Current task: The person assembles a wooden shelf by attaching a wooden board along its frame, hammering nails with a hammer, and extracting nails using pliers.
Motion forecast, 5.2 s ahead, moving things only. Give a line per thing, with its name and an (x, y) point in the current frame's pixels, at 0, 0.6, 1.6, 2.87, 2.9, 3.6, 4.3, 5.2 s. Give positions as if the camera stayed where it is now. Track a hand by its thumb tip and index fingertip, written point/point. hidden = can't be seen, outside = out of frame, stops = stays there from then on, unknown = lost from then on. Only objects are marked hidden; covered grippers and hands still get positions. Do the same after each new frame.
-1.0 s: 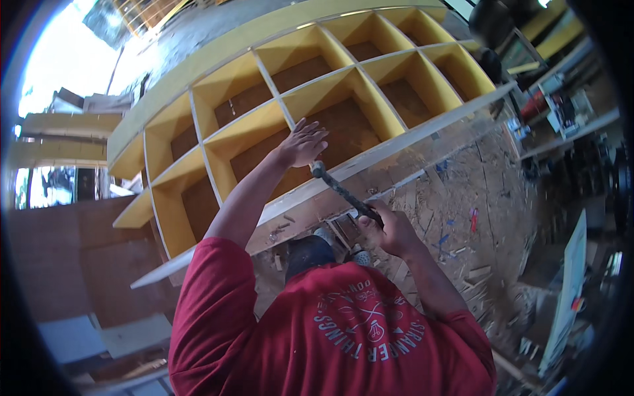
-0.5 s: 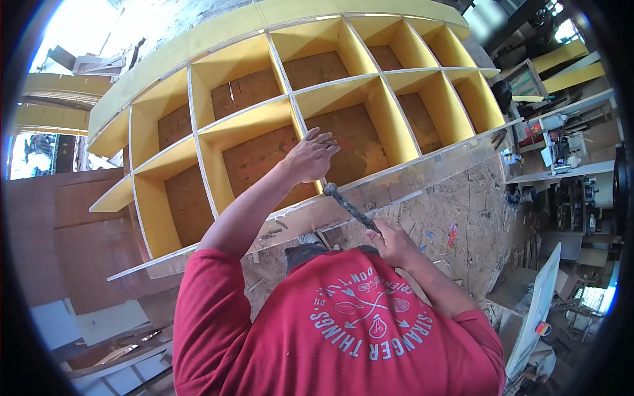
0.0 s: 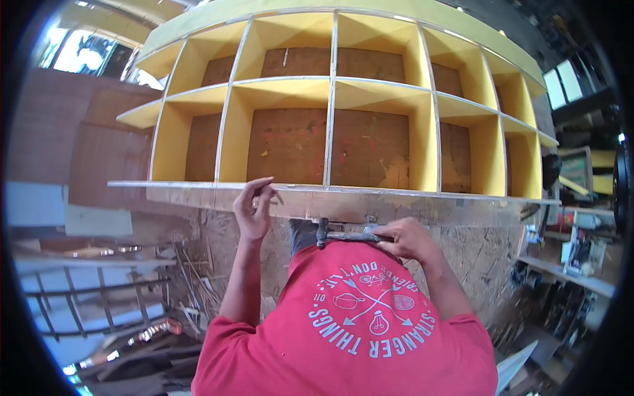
claw hammer: (349, 237) (347, 230) (350, 224) (362, 218) (361, 218) (347, 230) (346, 227) (349, 250)
left hand: (267, 188)/(270, 182) (272, 190)/(283, 191) (278, 214)/(281, 204) (327, 198)/(324, 195) (327, 198)/(324, 194) (327, 197)/(323, 196) (325, 197)/(322, 194) (266, 178)/(278, 180)
right hand: (379, 245)/(373, 233) (374, 232)/(367, 220) (364, 237)/(365, 224) (382, 231)/(386, 221) (383, 231)/(386, 221) (369, 237)/(369, 229) (367, 230)/(364, 221) (369, 250)/(364, 242)

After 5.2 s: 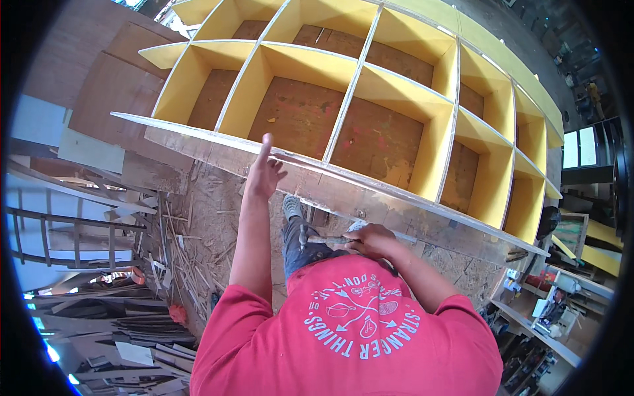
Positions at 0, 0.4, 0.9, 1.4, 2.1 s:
claw hammer: (330, 240) (330, 241) (340, 205) (331, 248) (333, 246)
right hand: (350, 245)/(347, 235) (351, 239)/(346, 230) (358, 216)/(354, 206) (352, 243)/(346, 234) (354, 243)/(347, 238)

